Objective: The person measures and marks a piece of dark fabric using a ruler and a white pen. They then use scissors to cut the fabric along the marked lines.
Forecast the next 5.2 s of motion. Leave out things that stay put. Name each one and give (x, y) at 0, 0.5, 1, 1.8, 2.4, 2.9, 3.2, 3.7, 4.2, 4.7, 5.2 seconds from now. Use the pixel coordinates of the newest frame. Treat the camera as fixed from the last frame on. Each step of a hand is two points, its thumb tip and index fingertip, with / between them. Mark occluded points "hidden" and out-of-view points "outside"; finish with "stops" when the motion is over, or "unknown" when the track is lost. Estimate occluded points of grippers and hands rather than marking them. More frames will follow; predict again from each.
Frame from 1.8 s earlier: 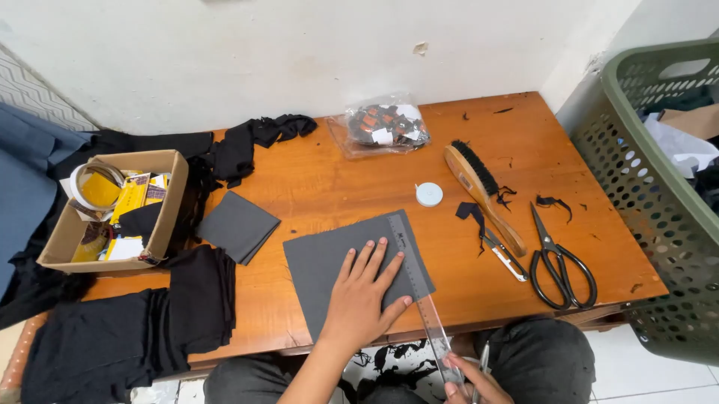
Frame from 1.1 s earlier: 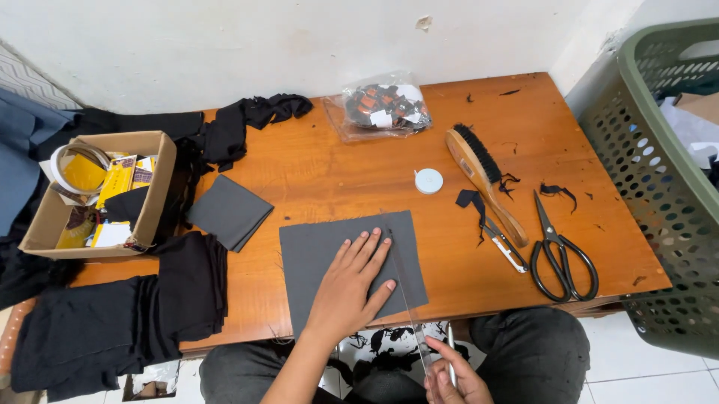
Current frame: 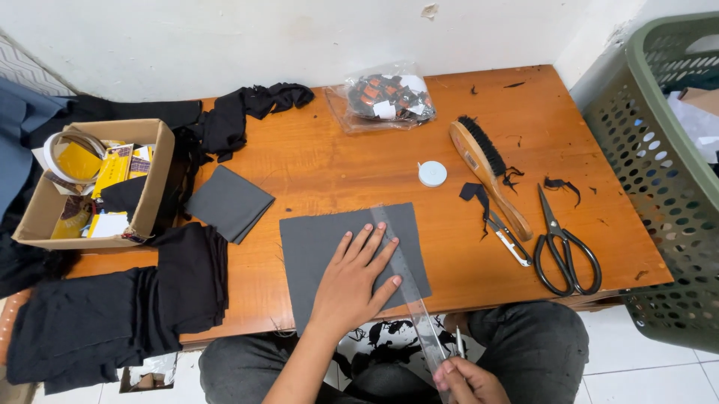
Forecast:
clear plastic ruler: (409, 294) (411, 294) (412, 293) (406, 295) (407, 295) (411, 294) (408, 294) (423, 290) (432, 284) (412, 288) (408, 289)
silver-white pen: (461, 348) (447, 358) (451, 356) (441, 360) (442, 361) (446, 360) (448, 359) (463, 358) (467, 353) (449, 353) (496, 358)
left hand: (399, 278)/(397, 238) (405, 276)/(385, 224) (400, 271)/(395, 227) (403, 275)/(389, 229) (403, 276)/(389, 229) (407, 278)/(394, 229) (405, 287)/(383, 224) (380, 269)/(363, 227) (374, 268)/(359, 225) (386, 278)/(364, 229) (409, 273)/(395, 231)
right hand: (446, 362)/(437, 384) (438, 369)/(437, 399) (440, 369)/(441, 399) (432, 375)/outside (433, 376)/outside (436, 374)/(437, 403) (439, 374)/outside (452, 367)/(459, 400) (456, 365)/(457, 403) (440, 365)/(444, 400) (474, 371)/(465, 389)

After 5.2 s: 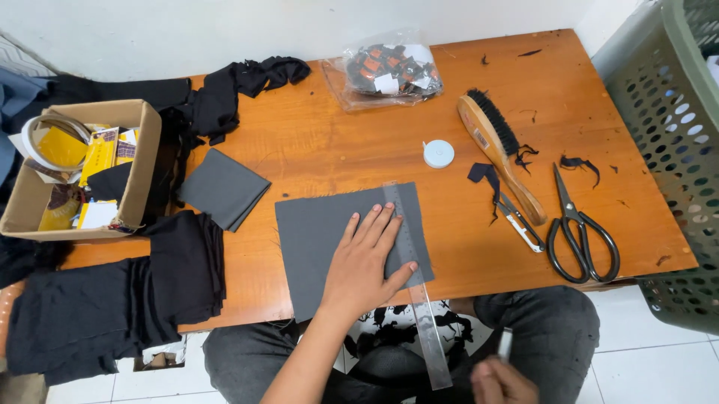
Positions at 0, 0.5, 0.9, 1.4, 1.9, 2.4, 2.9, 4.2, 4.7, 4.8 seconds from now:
silver-white pen: (504, 348) (463, 208) (449, 215) stops
right hand: (481, 361)/(471, 379) (437, 231)/(431, 217) (432, 235)/(420, 223) stops

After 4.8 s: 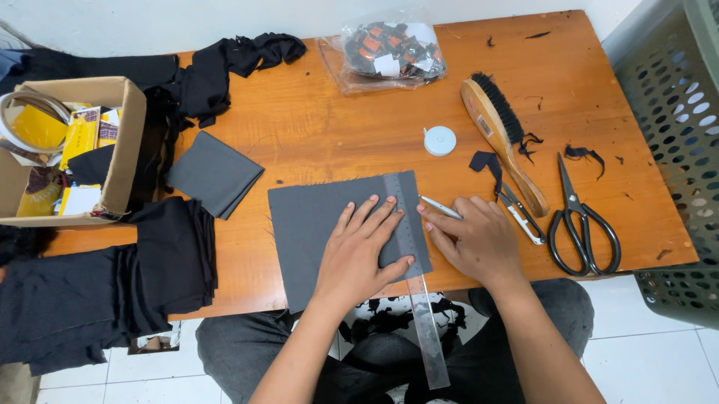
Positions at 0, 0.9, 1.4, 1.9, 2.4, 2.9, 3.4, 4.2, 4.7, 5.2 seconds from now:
silver-white pen: (445, 210) (506, 223) (440, 184) (440, 183) (438, 190) (449, 216) (433, 159) (439, 190) (460, 261) (457, 231)
right hand: (430, 224)/(420, 214) (505, 198)/(481, 183) (421, 181)/(414, 187) (422, 175)/(415, 186) (420, 186)/(417, 198) (429, 210)/(429, 229) (417, 161)/(414, 176) (421, 181)/(423, 200) (433, 251)/(444, 271) (431, 218)/(429, 238)

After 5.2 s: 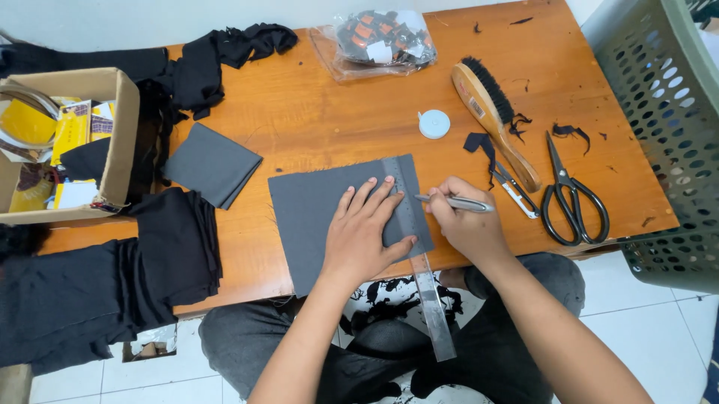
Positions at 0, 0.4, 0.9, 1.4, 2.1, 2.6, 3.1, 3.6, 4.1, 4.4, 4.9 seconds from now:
clear plastic ruler: (418, 254) (417, 252) (417, 252) (416, 253) (416, 252) (417, 253) (340, 254) (334, 290) (360, 291) (366, 275) (240, 229)
silver-white pen: (457, 203) (448, 196) (470, 251) (461, 210) (422, 132) (444, 186) (450, 206) (438, 215) (481, 267) (486, 253) (438, 230)
flat dark grey fabric sheet: (348, 221) (348, 221) (348, 221) (348, 221) (348, 221) (348, 221) (348, 221) (350, 219) (388, 231) (386, 231) (372, 179)
left hand: (413, 241)/(400, 196) (413, 240)/(400, 195) (413, 240)/(400, 195) (412, 241)/(400, 195) (411, 240)/(400, 196) (411, 242)/(400, 194) (335, 239)/(318, 199) (312, 280)/(283, 242) (298, 277)/(283, 258) (302, 284)/(273, 287) (237, 303)/(219, 279)
right hand: (432, 192)/(431, 211) (426, 185)/(429, 206) (441, 241)/(453, 263) (433, 213)/(450, 229) (409, 145)/(417, 158) (412, 180)/(415, 176) (434, 203)/(436, 201) (417, 225)/(428, 213) (451, 273)/(466, 258) (460, 254)/(470, 250) (411, 233)/(426, 222)

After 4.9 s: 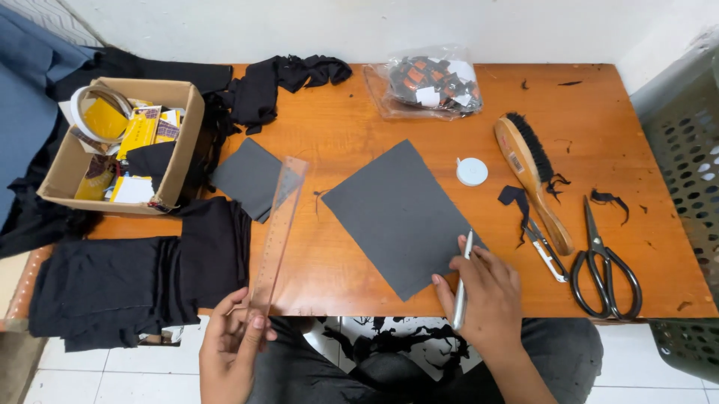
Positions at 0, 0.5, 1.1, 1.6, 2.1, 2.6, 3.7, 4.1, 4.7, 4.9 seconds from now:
clear plastic ruler: (273, 247) (277, 269) (341, 286) (368, 287) (363, 295) (372, 282) stops
silver-white pen: (463, 281) (467, 323) (438, 380) (436, 383) (423, 393) (428, 392) (427, 384) stops
left hand: (259, 318)/(246, 292) (295, 323)/(292, 307) (385, 340)/(369, 334) (380, 312)/(373, 315) (339, 253)/(308, 222) (331, 223)/(313, 192) (340, 229)/(323, 201) stops
right hand: (436, 279)/(452, 270) (438, 321)/(454, 309) (400, 381)/(413, 383) (406, 372)/(429, 387) (400, 377)/(413, 393) (406, 377)/(418, 390) (405, 368)/(414, 377) stops

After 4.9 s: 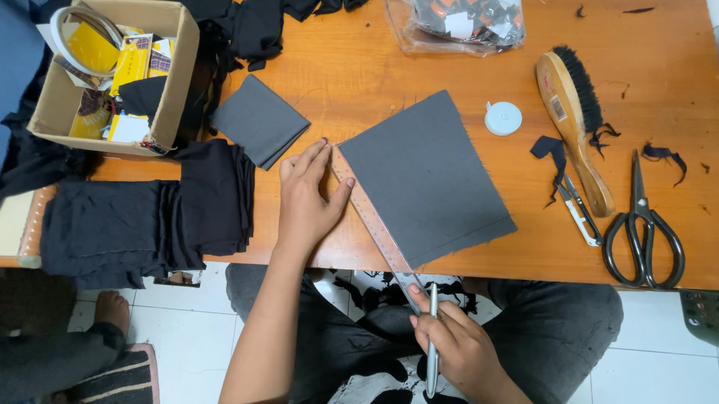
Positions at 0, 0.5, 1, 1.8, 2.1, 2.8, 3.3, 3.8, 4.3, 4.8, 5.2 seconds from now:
silver-white pen: (433, 339) (439, 339) (461, 326) (443, 329) (444, 329) (439, 335) (441, 331) (439, 329) (440, 330) (440, 329) (493, 274)
left hand: (352, 178)/(328, 144) (340, 175)/(329, 141) (353, 185)/(333, 147) (349, 185)/(330, 155) (348, 187)/(328, 155) (347, 187)/(328, 155) (349, 187)/(329, 156) (349, 187)/(333, 161) (386, 226)/(332, 159) (393, 244)/(330, 160) (390, 250)/(328, 164)
right hand: (411, 325)/(421, 332) (420, 318)/(429, 331) (441, 303)/(452, 314) (412, 315)/(430, 325) (415, 314)/(435, 327) (414, 319)/(431, 333) (417, 315)/(432, 330) (415, 316)/(429, 326) (415, 317)/(429, 325) (416, 314)/(431, 324) (475, 247)/(464, 231)

